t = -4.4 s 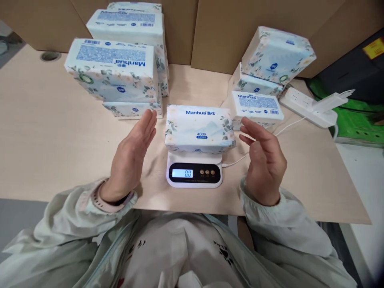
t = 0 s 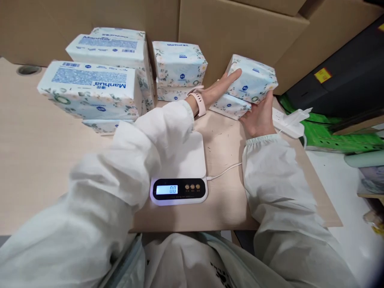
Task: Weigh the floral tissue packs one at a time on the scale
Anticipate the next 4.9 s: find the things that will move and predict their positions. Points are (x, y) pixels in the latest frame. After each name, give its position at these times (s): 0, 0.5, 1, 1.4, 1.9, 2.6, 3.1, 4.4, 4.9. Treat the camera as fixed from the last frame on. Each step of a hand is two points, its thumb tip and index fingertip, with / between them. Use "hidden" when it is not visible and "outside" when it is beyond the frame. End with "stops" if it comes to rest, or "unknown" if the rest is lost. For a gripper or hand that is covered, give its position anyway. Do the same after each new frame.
floral tissue pack: (251, 78) (256, 73) (183, 146) (184, 145) (184, 145) (184, 145) (184, 145) (178, 106) (177, 105)
floral tissue pack: (231, 106) (231, 106) (231, 106) (231, 106) (231, 106) (231, 106) (231, 106) (231, 106) (228, 115)
right hand: (269, 89)/(250, 87) (258, 128)/(250, 104) unknown

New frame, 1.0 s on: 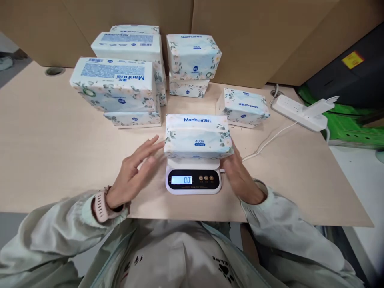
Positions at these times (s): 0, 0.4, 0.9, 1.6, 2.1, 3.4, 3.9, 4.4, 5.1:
floral tissue pack: (198, 136) (199, 135) (199, 135) (199, 135) (199, 135) (192, 97) stops
floral tissue pack: (242, 106) (242, 106) (242, 106) (242, 106) (242, 106) (242, 106) (243, 107) (203, 134) (199, 132)
left hand: (157, 161)/(164, 140) (140, 141)/(150, 134) (140, 137)/(151, 137) (137, 137)/(149, 140) (136, 138)/(147, 140) (187, 98)/(183, 80) (238, 97)/(240, 99) (162, 151)/(170, 134) (129, 133)/(150, 128)

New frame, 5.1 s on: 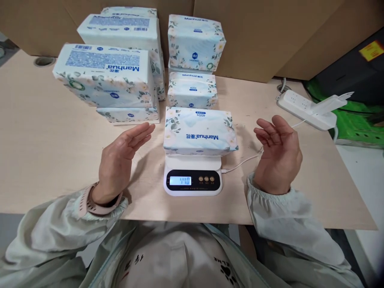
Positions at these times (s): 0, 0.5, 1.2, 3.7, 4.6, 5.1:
floral tissue pack: (105, 75) (105, 75) (105, 75) (194, 134) stops
left hand: (122, 132)/(146, 126) (114, 131)/(147, 128) (118, 130)/(147, 131) (155, 159)/(160, 127) (129, 142)/(144, 131) (129, 139)/(142, 138)
right hand: (295, 130)/(272, 120) (307, 132)/(282, 120) (312, 133)/(289, 123) (236, 158)/(229, 133) (287, 139)/(252, 138) (286, 141)/(248, 142)

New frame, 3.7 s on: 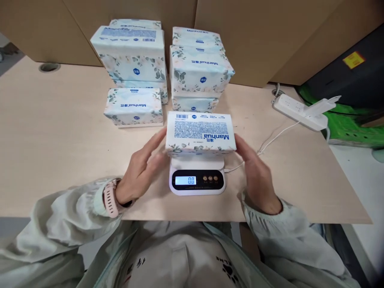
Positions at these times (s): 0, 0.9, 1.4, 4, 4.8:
floral tissue pack: (200, 134) (249, 110) stops
floral tissue pack: (134, 107) (134, 107) (134, 107) (136, 99) (202, 129)
left hand: (164, 158)/(167, 127) (140, 142)/(153, 132) (140, 139)/(150, 139) (86, 114)/(117, 101) (141, 137)/(152, 124)
right hand: (239, 156)/(232, 133) (285, 137)/(253, 138) (285, 139)/(250, 141) (179, 117)/(164, 102) (267, 137)/(247, 135)

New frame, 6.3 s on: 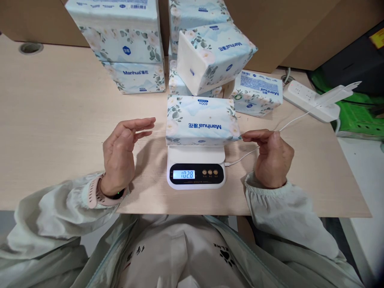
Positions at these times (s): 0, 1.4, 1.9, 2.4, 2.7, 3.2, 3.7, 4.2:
floral tissue pack: (215, 58) (215, 58) (202, 54) (196, 79) (199, 130) (265, 107) stops
left hand: (131, 125)/(147, 125) (251, 90)/(249, 65) (192, 76)/(175, 17) (167, 98)/(168, 45) (173, 150)/(175, 109) (134, 125)/(138, 107) (134, 124)/(142, 110) (130, 122)/(144, 111)
right hand: (277, 130)/(244, 137) (331, 78)/outside (218, 10)/(229, 30) (240, 92)/(229, 66) (240, 138)/(229, 118) (276, 130)/(280, 108) (265, 132)/(279, 111) (270, 132)/(278, 113)

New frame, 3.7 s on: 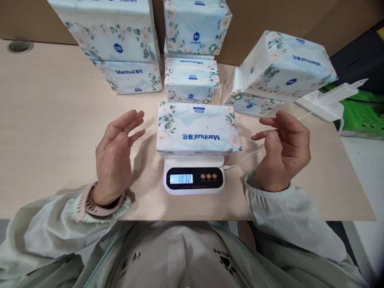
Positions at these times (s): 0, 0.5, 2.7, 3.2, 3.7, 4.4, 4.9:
floral tissue pack: (192, 80) (192, 80) (191, 82) (199, 128) stops
left hand: (126, 128)/(135, 113) (121, 127)/(137, 114) (161, 62)/(179, 67) (143, 143)/(170, 120) (89, 120)/(120, 108) (104, 124)/(132, 125) (110, 124)/(134, 125)

